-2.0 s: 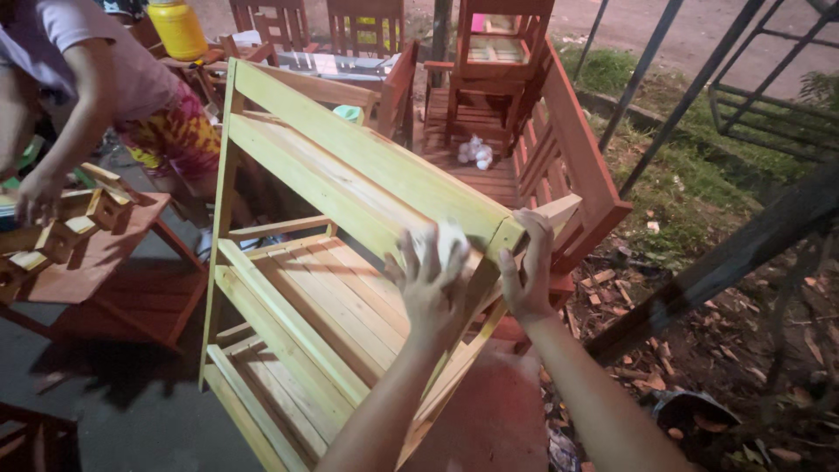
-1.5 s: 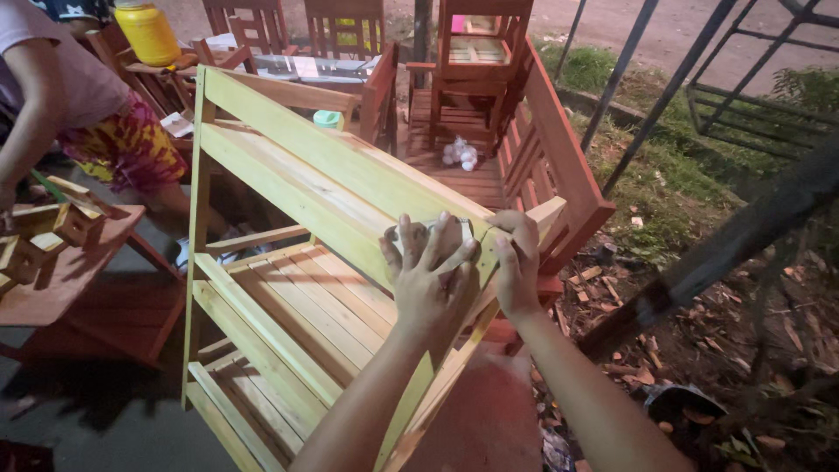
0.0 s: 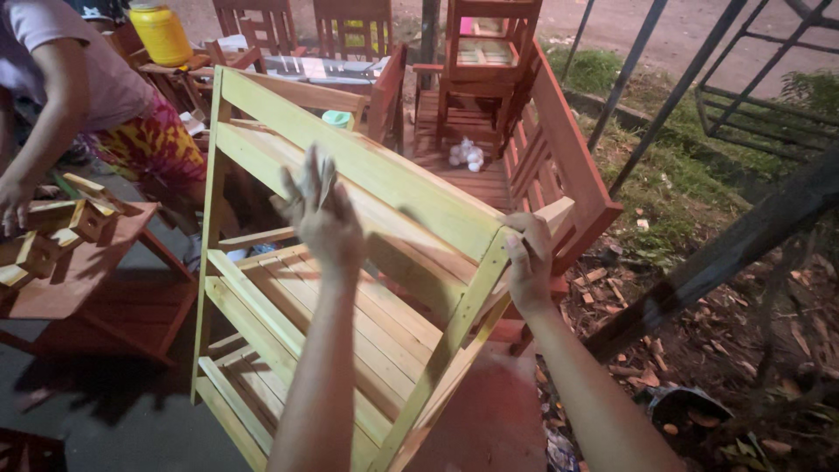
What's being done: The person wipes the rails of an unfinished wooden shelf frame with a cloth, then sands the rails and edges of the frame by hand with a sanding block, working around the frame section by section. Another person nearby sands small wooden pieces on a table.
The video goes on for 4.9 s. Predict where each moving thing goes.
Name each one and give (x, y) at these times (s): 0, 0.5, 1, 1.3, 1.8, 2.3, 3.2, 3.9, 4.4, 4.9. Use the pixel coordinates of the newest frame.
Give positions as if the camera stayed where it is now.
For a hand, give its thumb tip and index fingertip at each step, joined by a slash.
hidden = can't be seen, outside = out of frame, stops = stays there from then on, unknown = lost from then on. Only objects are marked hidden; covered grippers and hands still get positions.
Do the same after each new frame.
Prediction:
unfinished wooden shelf frame: (351, 282) (326, 287) (312, 279) (316, 278) (308, 273) (322, 292) (336, 285) (329, 274) (317, 252) (318, 232)
white-backed sandpaper sheet: (309, 186) (426, 294) (379, 259) (364, 235) (398, 285) (436, 302) (410, 275) (380, 256) (302, 206) (260, 155)
left hand: (343, 189)/(335, 166) (446, 319)/(446, 289) (410, 273)/(404, 246) (369, 260)/(367, 231) (401, 279)/(393, 258) (470, 323)/(437, 281) (410, 267)/(390, 251) (395, 253)/(371, 234) (312, 198)/(306, 187) (271, 149)/(262, 140)
right hand: (511, 238)/(506, 227) (515, 233)/(508, 225) (507, 250)/(540, 227) (482, 291)/(523, 267) (433, 272)/(443, 258) (426, 258)/(426, 263) (415, 239)/(408, 250) (385, 217)/(381, 242) (352, 209)/(356, 203) (324, 205)/(331, 180)

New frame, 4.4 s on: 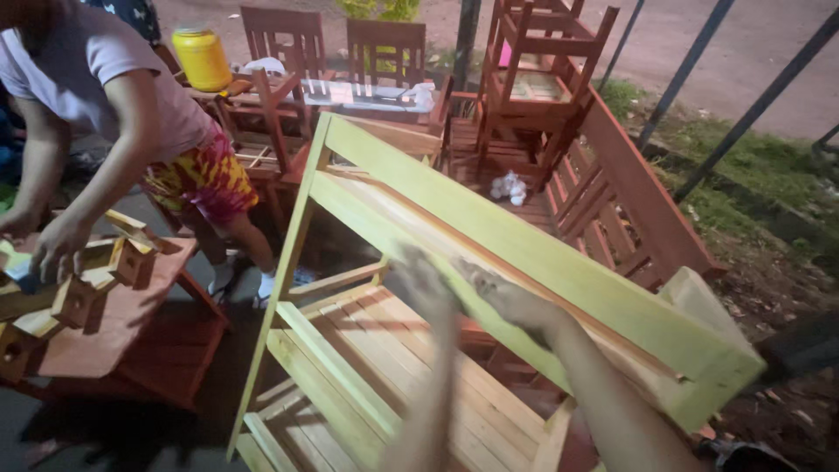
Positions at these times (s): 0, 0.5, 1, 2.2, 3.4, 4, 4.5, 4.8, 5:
unfinished wooden shelf frame: (426, 321) (426, 299) (416, 300) (417, 304) (425, 312) (443, 324) (422, 306) stops
white-backed sandpaper sheet: (409, 269) (340, 203) (347, 220) (331, 209) hidden (370, 232) (446, 278) (331, 195) (408, 263)
left hand: (425, 262)/(409, 246) (356, 197)/(341, 185) (360, 219)/(337, 208) (343, 209)/(343, 199) (374, 215)/(341, 209) (395, 227)/(396, 225) (463, 286)/(445, 275) (349, 183)/(339, 180) (418, 259)/(406, 239)
right hand: (475, 278)/(462, 263) (437, 270)/(434, 238) (412, 242)/(404, 224) (421, 259)/(406, 226) (479, 270)/(457, 258) (534, 309)/(507, 289) (451, 250)/(441, 230) (439, 274)/(440, 237) (418, 257)/(429, 225)

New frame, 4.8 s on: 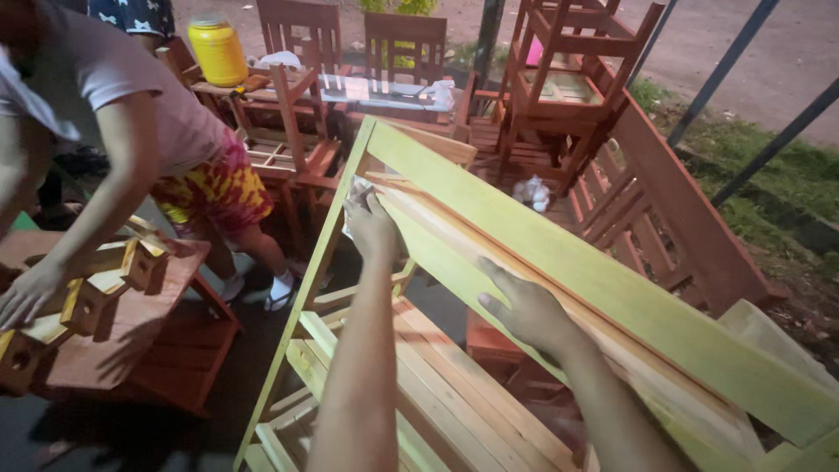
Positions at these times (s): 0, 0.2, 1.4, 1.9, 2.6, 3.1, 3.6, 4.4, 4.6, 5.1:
unfinished wooden shelf frame: (459, 334) (455, 328) (463, 338) (475, 349) (495, 376) (512, 396) (521, 410) (490, 373) (491, 368) (493, 365)
white-backed sandpaper sheet: (357, 205) (441, 282) (412, 229) (400, 230) (450, 276) (562, 353) (633, 415) (641, 342) (641, 350) (640, 354)
left hand: (376, 193)/(366, 188) (453, 279)/(439, 256) (441, 236)/(425, 219) (420, 231)/(413, 227) (483, 272)/(466, 255) (590, 371)/(568, 334) (680, 436)/(657, 391) (706, 332)/(692, 300) (687, 370)/(693, 330) (689, 386)/(705, 346)
right hand: (479, 299)/(479, 256) (456, 279)/(466, 242) (531, 339)/(526, 301) (584, 379)/(575, 336) (627, 393)/(605, 348) (663, 422)/(650, 387) (764, 363)/(766, 325) (781, 319)/(713, 313) (785, 319)/(715, 308) (691, 277)/(648, 285)

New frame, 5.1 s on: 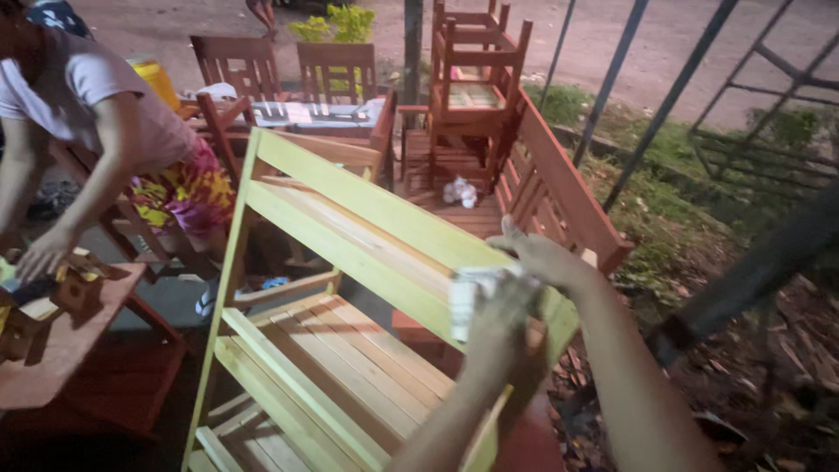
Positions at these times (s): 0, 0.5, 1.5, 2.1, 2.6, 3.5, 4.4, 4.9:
unfinished wooden shelf frame: (367, 321) (357, 300) (349, 285) (349, 293) (355, 313) (377, 344) (370, 362) (360, 375)
white-backed sandpaper sheet: (480, 296) (387, 237) (335, 182) (277, 205) (317, 283) (319, 389) (351, 396) (357, 385)
left hand: (519, 317)/(522, 281) (416, 233)/(412, 216) (348, 193)/(346, 183) (306, 207)/(302, 186) (332, 307)/(340, 284) (321, 418)/(340, 387) (349, 418)/(363, 399) (356, 404)/(362, 390)
right hand: (506, 228)/(492, 243) (449, 218)/(442, 223) (367, 188)/(379, 185) (362, 229)/(378, 189) (367, 325)/(375, 282) (347, 463)/(381, 415) (361, 426)/(379, 404) (381, 406)/(392, 389)

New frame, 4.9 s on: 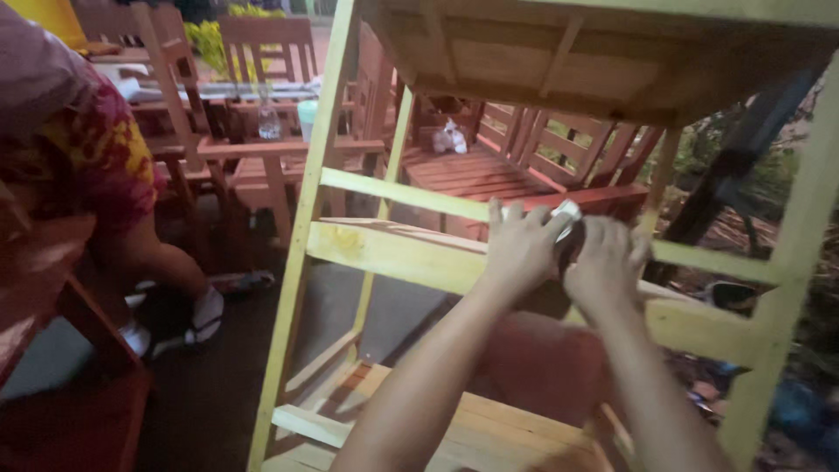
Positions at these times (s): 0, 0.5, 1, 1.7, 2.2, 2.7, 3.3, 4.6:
unfinished wooden shelf frame: (524, 236) (527, 249) (529, 255) (527, 259) (528, 259) (524, 265) (522, 258) (520, 251)
white-backed sandpaper sheet: (556, 219) (368, 179) (389, 186) (413, 192) (379, 171) (405, 182) (394, 183) (378, 179)
left hand: (559, 247)/(567, 219) (390, 190)/(389, 159) (413, 195)/(420, 175) (422, 197)/(441, 181) (396, 170)/(378, 179) (441, 188)/(442, 180) (434, 197)/(441, 178) (381, 202)/(395, 163)
right hand: (572, 256)/(590, 220) (549, 241)/(586, 215) (552, 236)/(574, 214) (550, 233)/(571, 215) (551, 233)/(571, 214) (554, 234)/(574, 215) (554, 233)/(590, 209) (531, 246)/(556, 199)

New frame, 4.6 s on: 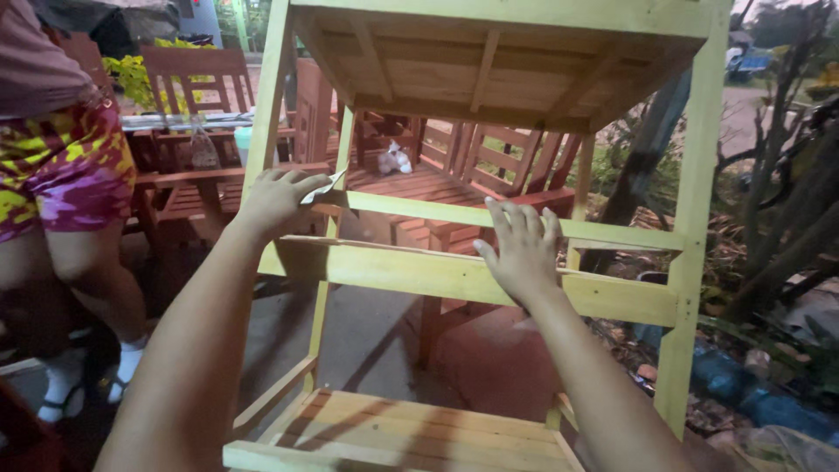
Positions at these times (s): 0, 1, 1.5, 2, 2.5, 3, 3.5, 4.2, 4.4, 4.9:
unfinished wooden shelf frame: (465, 249) (463, 251) (462, 246) (470, 252) (463, 257) (462, 248) (451, 251) (429, 242) (433, 239) (425, 244)
white-backed sandpaper sheet: (320, 190) (543, 218) (389, 204) (317, 187) (474, 214) (495, 220) (325, 192) (636, 228) (419, 202) (604, 223)
left hand: (325, 213)/(336, 174) (523, 239)/(560, 215) (382, 208)/(410, 198) (341, 191)/(346, 182) (487, 222)/(494, 198) (483, 228)/(513, 223) (344, 192)/(356, 182) (613, 254)/(658, 236) (419, 225)/(469, 208) (586, 246)/(623, 230)
right hand: (475, 243)/(492, 196) (535, 261)/(573, 209) (533, 256)/(566, 213) (546, 263)/(568, 216) (547, 265)/(566, 216) (550, 261)/(586, 215) (567, 265)/(629, 227) (636, 279)/(705, 259) (642, 274)/(689, 260) (656, 271)/(680, 265)

